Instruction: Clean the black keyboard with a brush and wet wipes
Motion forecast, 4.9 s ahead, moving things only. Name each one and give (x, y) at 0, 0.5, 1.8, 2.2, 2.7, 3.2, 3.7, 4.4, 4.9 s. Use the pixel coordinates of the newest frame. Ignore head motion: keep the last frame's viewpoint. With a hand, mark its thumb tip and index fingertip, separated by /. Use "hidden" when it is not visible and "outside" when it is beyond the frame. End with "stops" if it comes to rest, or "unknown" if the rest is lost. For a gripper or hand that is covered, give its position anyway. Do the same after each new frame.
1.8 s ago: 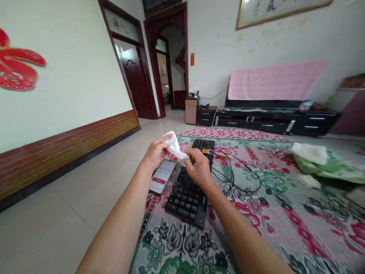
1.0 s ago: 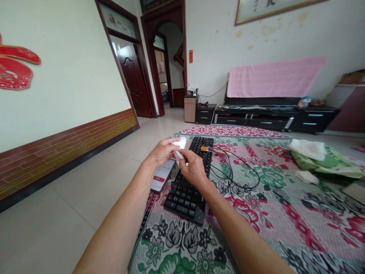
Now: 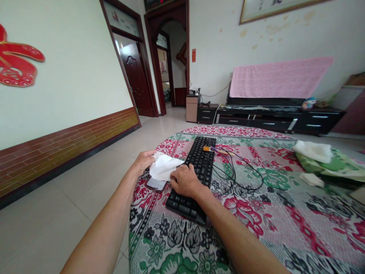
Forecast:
white tissue sheet: (164, 167) (165, 157) (159, 176) (163, 173) (162, 171) (163, 171) (162, 171) (161, 174) (161, 174)
left hand: (156, 161)/(161, 153) (161, 151)/(162, 139) (156, 162)/(160, 159) (165, 155)/(169, 154) (158, 157)/(164, 158) (156, 159)/(162, 158) (161, 158)/(167, 157) (164, 155)/(167, 155) (161, 156)/(166, 156)
right hand: (172, 180)/(173, 180) (174, 168)/(173, 170) (173, 173)/(176, 178) (171, 175)/(175, 180) (172, 181)/(174, 180) (171, 181)/(173, 178) (164, 183)/(167, 182) (168, 187)/(170, 185) (167, 188)/(170, 184)

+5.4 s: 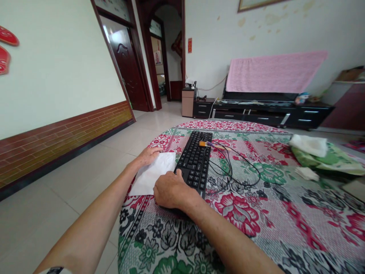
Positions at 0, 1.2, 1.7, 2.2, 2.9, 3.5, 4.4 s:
black keyboard: (192, 167) (198, 170) (203, 169) (200, 169) (205, 170) (205, 170) (220, 182)
left hand: (158, 152)/(163, 150) (190, 159)/(190, 156) (194, 160)/(193, 158) (187, 157)/(189, 155) (191, 158)/(191, 158) (195, 157)/(196, 158) (241, 178)/(220, 155)
right hand: (156, 192)/(159, 188) (209, 174)/(210, 174) (214, 170)/(217, 175) (217, 169)/(216, 172) (221, 170)/(220, 168) (221, 173)/(220, 178) (300, 176)/(306, 161)

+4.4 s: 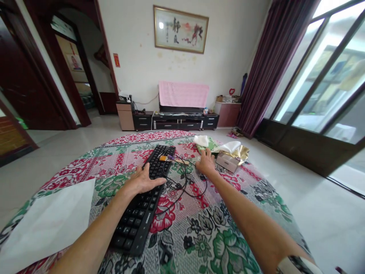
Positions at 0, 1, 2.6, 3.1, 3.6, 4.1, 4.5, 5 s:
white tissue sheet: (51, 221) (51, 221) (51, 221) (70, 217) (70, 213) (74, 192) (73, 194) (61, 194)
black keyboard: (148, 190) (158, 191) (166, 199) (170, 196) (169, 196) (168, 197) (167, 198) (171, 196)
left hand: (164, 179)/(148, 164) (174, 193)/(168, 164) (154, 196)/(156, 167) (86, 200)/(66, 191) (83, 197)/(71, 183) (85, 183)/(74, 170) (91, 180)/(79, 168) (148, 245)/(158, 186)
right hand: (199, 162)/(201, 152) (193, 153)/(191, 151) unknown

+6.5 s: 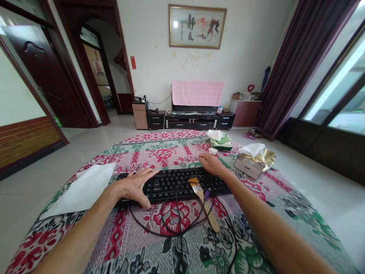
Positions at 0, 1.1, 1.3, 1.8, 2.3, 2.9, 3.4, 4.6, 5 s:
small crumpled white wipe: (213, 151) (177, 160) (156, 168) (101, 166) (105, 168) (111, 169) stops
left hand: (145, 208)/(159, 171) (161, 168)/(160, 159) (159, 166)/(160, 165) (98, 166)/(103, 164) (101, 167)/(105, 167) (157, 179)/(158, 171) (156, 180)/(158, 174) (116, 171)/(117, 174) (127, 167)/(128, 173)
right hand: (200, 158)/(199, 162) (182, 163)/(182, 163) (159, 175)/(162, 173) (168, 168)/(166, 167) (168, 169)/(165, 169) (192, 167)/(192, 169) (194, 167)/(195, 172) stops

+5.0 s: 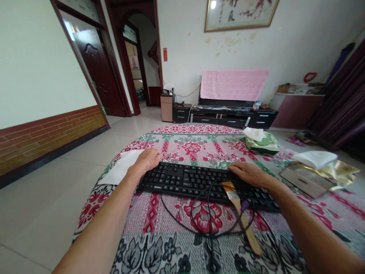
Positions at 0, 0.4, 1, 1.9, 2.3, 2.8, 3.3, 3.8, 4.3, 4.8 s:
wooden-handled brush: (238, 208) (238, 208) (238, 208) (238, 208) (238, 208) (244, 195) (242, 192) stops
gold tissue pack: (314, 174) (314, 174) (314, 174) (314, 174) (314, 174) (314, 174) (314, 174) (317, 171) (295, 157) (303, 160)
left hand: (160, 156)/(159, 161) (166, 164)/(167, 169) (200, 181)/(197, 168) (201, 201)/(202, 167) (202, 202)/(202, 167) (198, 197)/(201, 165) (197, 194)/(199, 166) (197, 193)/(202, 165) (198, 194)/(202, 165) (203, 196)/(208, 170)
right hand: (228, 167)/(227, 173) (237, 168)/(234, 174) (239, 171)/(233, 173) (241, 171)/(234, 172) (234, 194)/(231, 180) (234, 184)/(230, 176) (264, 168)/(256, 153) (294, 181)/(295, 163) (290, 169)/(285, 152) (247, 177)/(236, 172)

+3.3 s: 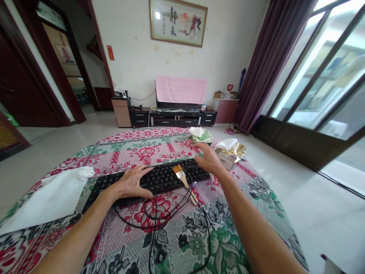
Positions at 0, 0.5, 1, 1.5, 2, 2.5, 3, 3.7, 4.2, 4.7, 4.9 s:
black keyboard: (151, 183) (151, 182) (153, 180) (151, 182) (151, 181) (147, 184) (148, 181) (155, 179) (154, 180) (154, 175) (155, 167)
wooden-handled brush: (184, 180) (184, 180) (184, 180) (184, 180) (184, 180) (185, 182) (193, 179) (218, 169) (222, 178) stops
gold tissue pack: (229, 153) (229, 152) (218, 145) stops
left hand: (150, 197)/(152, 168) (150, 196)/(155, 167) (151, 197)/(155, 168) (155, 196)/(160, 171) (154, 194)/(160, 171) (162, 187)/(169, 177) (159, 185)/(166, 173) (162, 186)/(167, 171) (157, 198)/(156, 167) (156, 192)/(156, 159) (157, 184)/(156, 153)
right hand: (198, 157)/(193, 148) (220, 162)/(220, 149) (218, 154)/(214, 142) (190, 168)/(183, 166) (214, 162)/(210, 162) (184, 170)/(187, 172) (186, 169)/(185, 169) (204, 160)/(205, 159) (202, 168)/(207, 174) (203, 163)/(205, 168) (205, 157)/(205, 160)

